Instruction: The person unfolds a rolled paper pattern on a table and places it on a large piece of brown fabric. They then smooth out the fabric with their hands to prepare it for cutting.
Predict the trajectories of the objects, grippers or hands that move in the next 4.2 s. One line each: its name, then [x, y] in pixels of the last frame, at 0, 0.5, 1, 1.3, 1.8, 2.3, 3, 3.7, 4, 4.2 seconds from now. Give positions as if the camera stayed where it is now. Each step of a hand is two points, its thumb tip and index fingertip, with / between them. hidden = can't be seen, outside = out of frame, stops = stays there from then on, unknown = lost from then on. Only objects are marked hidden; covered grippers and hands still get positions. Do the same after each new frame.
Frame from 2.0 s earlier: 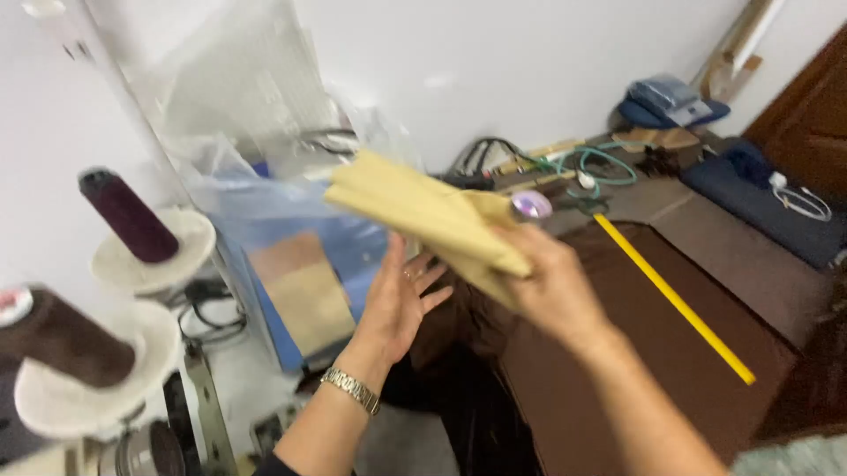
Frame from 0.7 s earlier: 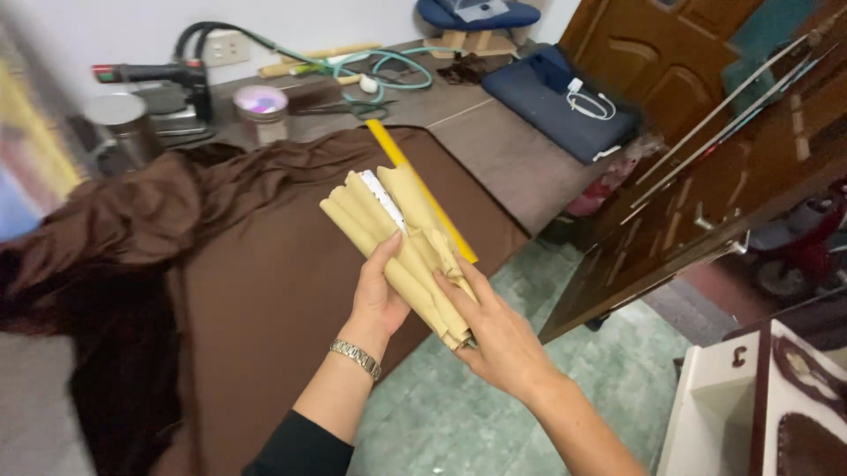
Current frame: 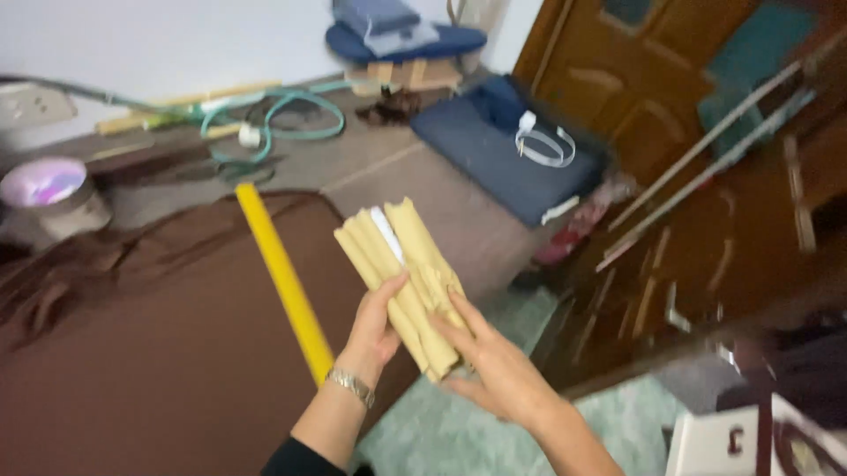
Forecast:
bundle of rolled paper patterns: [404, 284] [451, 198] [432, 199] [432, 195] [433, 182] [413, 195] [426, 185] stops
tan paper sleeve pattern: [431, 271] [484, 173] [474, 154] [468, 151] [465, 164] [459, 161] [445, 150] [449, 157] stops
narrow tan paper pattern roll: hidden hidden hidden hidden [459, 170] [449, 179] [451, 154] stops
left hand: [407, 274]/[414, 266] [444, 195]/[435, 197] [426, 193]/[407, 199] [425, 190]/[405, 191] [442, 154]/[429, 154] [462, 191]/[446, 176] [389, 202]/[378, 188] [383, 209]/[372, 190] stops
right hand: [443, 384]/[428, 316] [506, 208]/[493, 210] [496, 165]/[492, 158] [477, 189]/[459, 162] [474, 165]/[471, 163] [475, 158]/[477, 153] [434, 170]/[420, 169] [437, 177]/[433, 160] [448, 190]/[444, 169] [456, 191]/[443, 177]

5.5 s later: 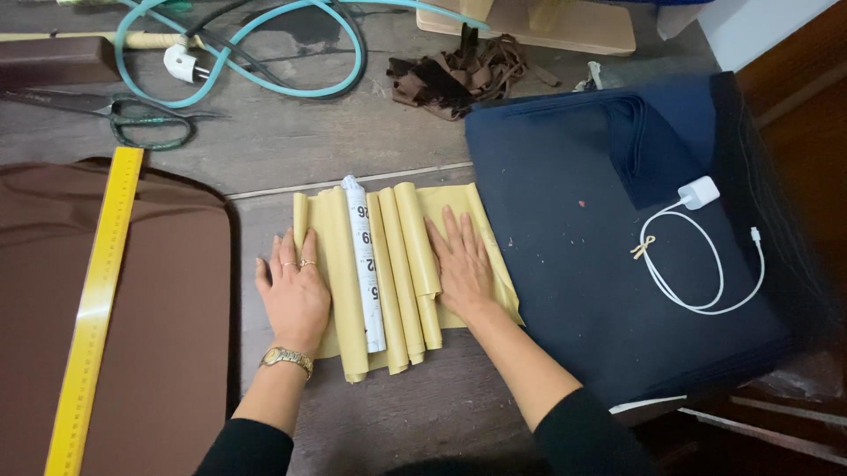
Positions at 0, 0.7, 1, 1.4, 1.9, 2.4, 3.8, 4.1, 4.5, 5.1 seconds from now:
bundle of rolled paper patterns: [381, 275] [381, 275] [381, 275] [381, 275] [381, 275] [392, 288] [441, 244] [401, 170] stops
tan paper sleeve pattern: [439, 258] [439, 258] [439, 258] [439, 258] [439, 258] [439, 258] [292, 138] [395, 218] [442, 268] [417, 287]
narrow tan paper pattern roll: [420, 264] [420, 264] [420, 264] [420, 264] [420, 264] [405, 280] [412, 231] [381, 207] [345, 179] [345, 179]
left hand: [307, 271]/[310, 235] [306, 273]/[311, 236] [305, 272]/[310, 235] [307, 265]/[310, 230] [299, 280]/[296, 240] [364, 300]/[360, 277] [301, 278]/[294, 207] [380, 293]/[364, 255] [268, 243]/[225, 182] [265, 326]/[258, 324]
right hand: [431, 256]/[425, 220] [437, 254]/[429, 212] [441, 271]/[433, 231] [452, 306]/[450, 273] [453, 271]/[449, 251] [371, 294]/[395, 258] [415, 201]/[396, 175] [433, 244]/[428, 214] [483, 255]/[462, 220] [475, 205]/[468, 183]

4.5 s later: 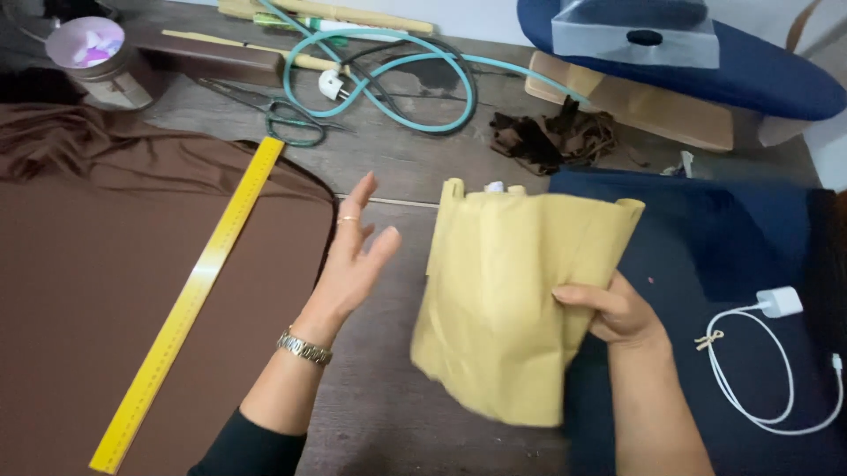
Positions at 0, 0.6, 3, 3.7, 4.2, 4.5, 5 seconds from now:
tan paper sleeve pattern: [513, 297] [488, 307] [334, 308] [411, 277] [457, 239] [453, 236] [448, 238]
left hand: [393, 232]/[371, 178] [372, 297]/[364, 295] [77, 362]/[75, 341] [92, 379]/[99, 336] [87, 417]/[63, 371] stops
right hand: [559, 294]/[544, 259] [559, 249]/[555, 228] [469, 281]/[481, 277] [503, 320]/[510, 319] [516, 321]/[520, 311] stops

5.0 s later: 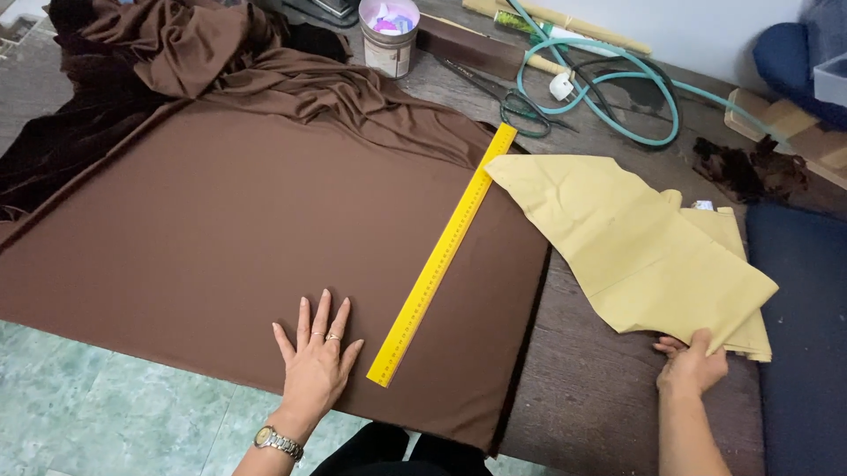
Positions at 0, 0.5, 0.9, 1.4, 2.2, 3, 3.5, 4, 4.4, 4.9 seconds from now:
bundle of rolled paper patterns: [719, 238] [719, 238] [719, 238] [719, 238] [719, 238] [719, 238] [740, 284] stops
tan paper sleeve pattern: [635, 249] [636, 249] [633, 249] [618, 243] outside outside stops
left hand: [359, 342]/[347, 300] [360, 341]/[347, 299] [360, 342]/[347, 300] [383, 334]/[368, 293] [627, 373]/[643, 347] [701, 305]/[693, 289] [729, 295]/[700, 290] [722, 298]/[697, 291] stops
right hand: [703, 332]/[702, 329] [703, 331]/[702, 329] [700, 331]/[701, 330] [682, 329]/[684, 330] outside [787, 302]/[782, 293] [741, 304]/[734, 291] stops

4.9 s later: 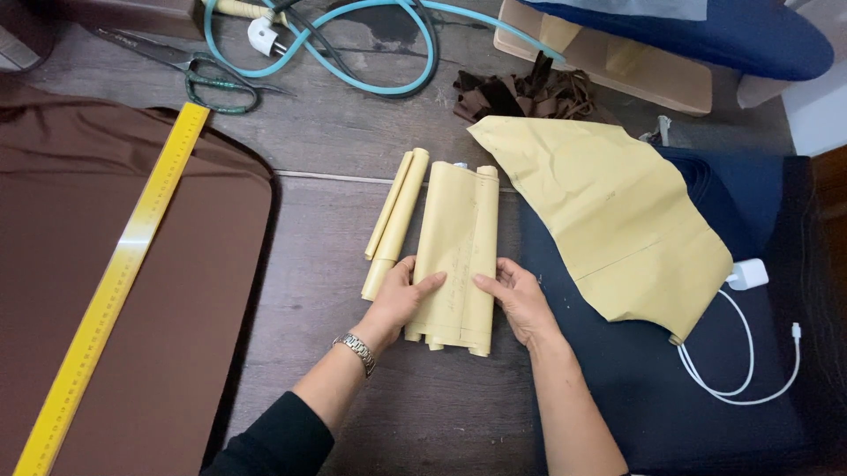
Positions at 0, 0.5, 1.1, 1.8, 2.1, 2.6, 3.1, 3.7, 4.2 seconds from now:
right hand: [468, 279]/[476, 262] [467, 278]/[474, 262] [467, 278]/[475, 261] [465, 277]/[472, 263] [466, 276]/[473, 262] [466, 276]/[473, 264] [465, 276]/[472, 263] [479, 262]/[476, 262] [479, 262]/[479, 251]

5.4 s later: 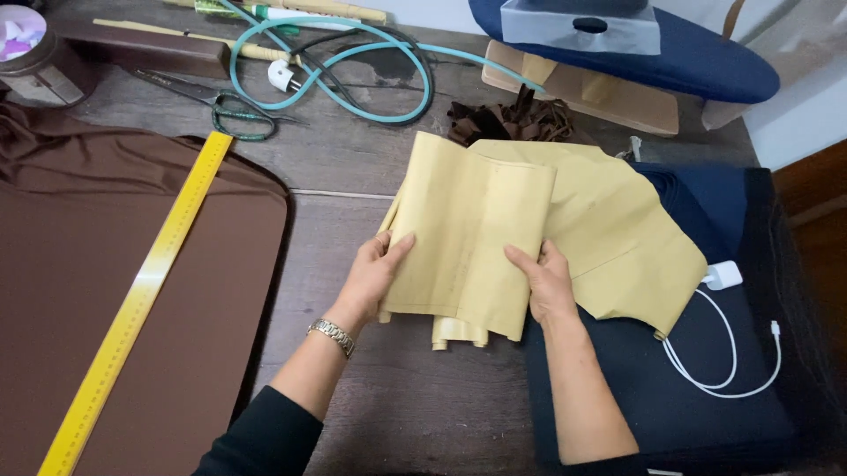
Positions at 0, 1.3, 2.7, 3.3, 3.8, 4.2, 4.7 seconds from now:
tan paper bodice pattern: [470, 235] [444, 258] [439, 263] [440, 251] [467, 271] [466, 280] [463, 280]
left hand: [421, 230]/[420, 238] [340, 252]/[323, 241] [334, 258]/[318, 246] [351, 256]/[334, 248] [344, 255]/[327, 240] [329, 261]/[318, 249] [284, 255]/[278, 243]
right hand: [501, 247]/[518, 237] [551, 291]/[553, 260] [586, 278]/[578, 275] [582, 283]/[578, 276] [619, 286]/[620, 282] [628, 294]/[630, 290] [639, 299]/[639, 294]

